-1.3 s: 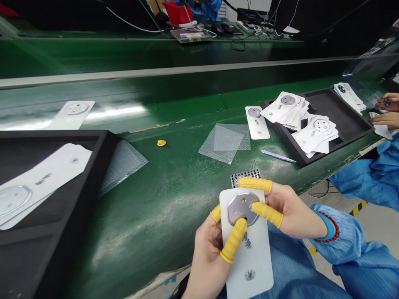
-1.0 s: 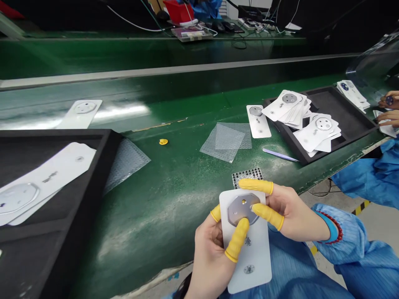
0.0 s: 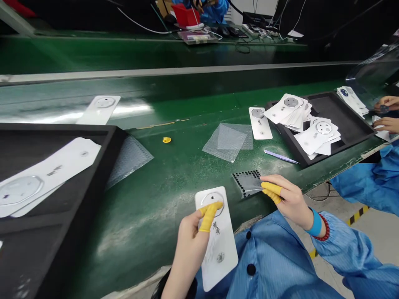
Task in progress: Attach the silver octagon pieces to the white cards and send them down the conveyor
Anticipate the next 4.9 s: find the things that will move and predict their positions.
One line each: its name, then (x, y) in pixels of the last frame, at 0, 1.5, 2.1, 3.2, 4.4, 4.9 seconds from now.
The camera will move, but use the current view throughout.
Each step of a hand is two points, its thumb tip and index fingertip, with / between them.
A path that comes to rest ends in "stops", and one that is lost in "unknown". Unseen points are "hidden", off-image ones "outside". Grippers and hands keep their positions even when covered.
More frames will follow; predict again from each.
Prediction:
white card with silver octagon: (216, 235) (248, 209) (240, 227) (247, 253) (253, 249) (243, 240)
clear sheet of black dot stickers: (249, 183) (239, 176) (246, 160) stops
left hand: (221, 206)/(223, 209) (235, 187)/(234, 192) (223, 199)/(224, 187) (232, 226)/(236, 198) (239, 227)/(234, 197) (247, 211)/(240, 199)
right hand: (266, 193)/(258, 189) (248, 193)/(243, 192) (239, 200)/(235, 201) (233, 214)/(237, 211) (255, 224)/(235, 216) (257, 201)/(244, 191)

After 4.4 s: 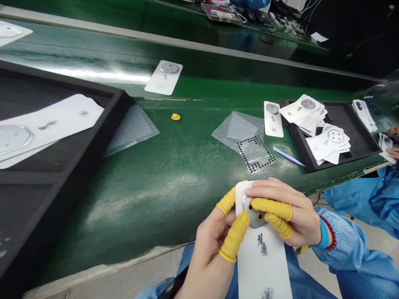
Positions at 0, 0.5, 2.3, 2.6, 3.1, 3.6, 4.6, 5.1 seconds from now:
white card with silver octagon: (262, 244) (253, 234) (327, 147) stops
white card with silver octagon: (164, 77) (164, 77) (164, 77) (201, 70) (203, 74) (231, 180) (231, 180) (208, 184)
clear sheet of black dot stickers: (256, 154) (256, 154) (256, 154) (256, 154) (253, 152) (244, 180) (239, 184) (245, 187)
left hand: (254, 220)/(247, 189) (264, 205)/(253, 192) (206, 166)/(206, 156) (212, 77)/(204, 71) (207, 65)/(204, 63) (232, 171)/(228, 178) (225, 186)/(225, 192) (216, 187)/(204, 168)
right hand: (271, 219)/(251, 208) (270, 197)/(263, 185) (351, 135)/(349, 137) (273, 158)/(271, 148) (259, 169)/(254, 165) (267, 199)/(250, 193) (233, 186)/(229, 190) (248, 179)/(241, 181)

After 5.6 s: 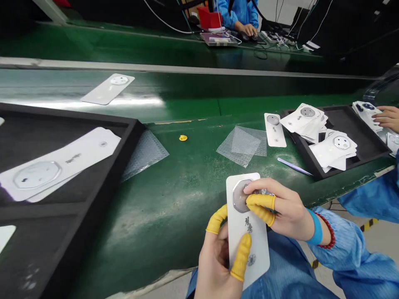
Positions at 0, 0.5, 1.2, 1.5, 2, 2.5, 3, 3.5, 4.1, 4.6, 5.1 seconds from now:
white card with silver octagon: (248, 228) (253, 240) (257, 240) (257, 240) (258, 239) (259, 234) (257, 226) (251, 225) (207, 208) (210, 194) (208, 191)
purple-blue tweezers: (294, 166) (294, 166) (294, 166) (294, 166) (294, 166) (294, 166) (294, 166) (294, 166) (286, 165) (227, 182) (221, 187)
left hand: (252, 232)/(232, 208) (260, 241)/(235, 212) (263, 241)/(240, 210) (259, 212)/(247, 197) (265, 213)/(248, 199) (264, 219)/(244, 204) (258, 214)/(237, 196) (255, 216)/(236, 202) (210, 190)/(206, 176) (217, 217)/(217, 205) (215, 216)/(215, 198)
right hand: (253, 209)/(243, 209) (265, 217)/(245, 212) (270, 235)/(252, 216) (271, 229)/(253, 213) (274, 198)/(267, 180) (270, 200)/(263, 186) (267, 192)/(259, 182) (264, 198)/(254, 188) (287, 166)/(283, 163) (233, 190)/(226, 191) (225, 191)/(228, 194)

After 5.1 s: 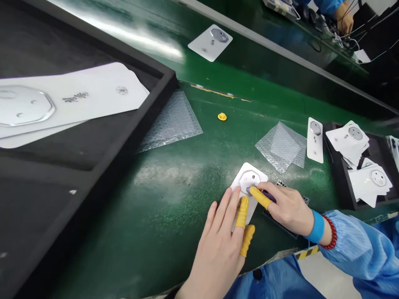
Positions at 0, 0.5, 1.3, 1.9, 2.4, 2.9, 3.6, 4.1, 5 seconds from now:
white card with silver octagon: (246, 193) (246, 193) (262, 234) (281, 258) (304, 287) (286, 265) (271, 245) (272, 250) (302, 266)
clear sheet of black dot stickers: (284, 209) (284, 209) (287, 207) (339, 211) (344, 220) (329, 225) (318, 218) (314, 214) (346, 207)
purple-blue tweezers: (257, 191) (259, 189) (321, 185) stops
left hand: (245, 222)/(248, 201) (244, 223)/(246, 213) (255, 220)/(242, 183) unknown
right hand: (264, 199)/(259, 199) (267, 196)/(256, 194) (283, 227)/(276, 212) (335, 227)/(350, 221) (338, 234)/(359, 231) (324, 237)/(332, 232) (316, 228)/(314, 225) (316, 223)/(313, 219) (316, 247)/(315, 237)

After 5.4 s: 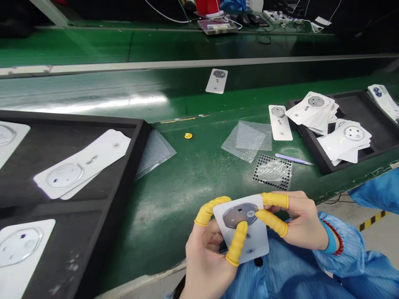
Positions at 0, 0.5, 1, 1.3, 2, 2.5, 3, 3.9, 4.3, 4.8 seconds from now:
white card with silver octagon: (243, 229) (240, 223) (243, 218) (248, 218) (253, 211) (257, 215) (257, 212) (268, 242) (267, 245) (268, 252)
clear sheet of black dot stickers: (272, 172) (272, 172) (272, 173) (276, 175) (261, 193) (260, 197) (262, 194) (265, 174) stops
left hand: (252, 223)/(227, 201) (231, 203)/(206, 176) (248, 191)/(246, 202) (251, 188)/(250, 197) (260, 198)/(256, 198) (253, 191)/(247, 203) (250, 184)/(246, 193) (275, 236)/(262, 215) (270, 238)/(256, 213) (269, 240)/(256, 213)
right hand: (259, 215)/(253, 208) (259, 192)/(253, 179) (266, 189)/(263, 183) (278, 193)/(266, 193) (258, 200)/(257, 198) (266, 194)/(253, 198) (258, 196)/(253, 194) (270, 214)/(259, 215) (280, 214)/(254, 215) (280, 226)/(257, 224)

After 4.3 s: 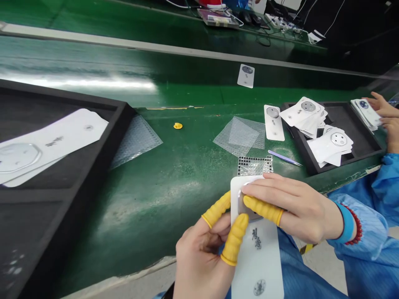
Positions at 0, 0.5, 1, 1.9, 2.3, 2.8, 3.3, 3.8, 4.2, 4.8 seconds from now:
white card with silver octagon: (256, 239) (258, 245) (258, 245) (250, 223) (244, 218) (259, 212) (241, 220) (249, 217) (245, 216) (255, 218)
left hand: (260, 233)/(246, 207) (259, 234)/(247, 207) (256, 227)/(251, 207) (242, 230)/(251, 226) (237, 219)/(250, 203) (229, 226)/(249, 226) (245, 223)/(247, 238) (244, 214)/(258, 227) (252, 208)/(262, 205) (240, 222)/(257, 220)
right hand: (272, 208)/(245, 209) (272, 219)/(248, 217) (278, 208)/(253, 205) (268, 219)/(261, 203) (258, 201)/(254, 191) (253, 220)/(245, 211) (250, 221)/(243, 209) (266, 209)/(250, 205) (268, 206)/(250, 198) (272, 216)/(250, 213)

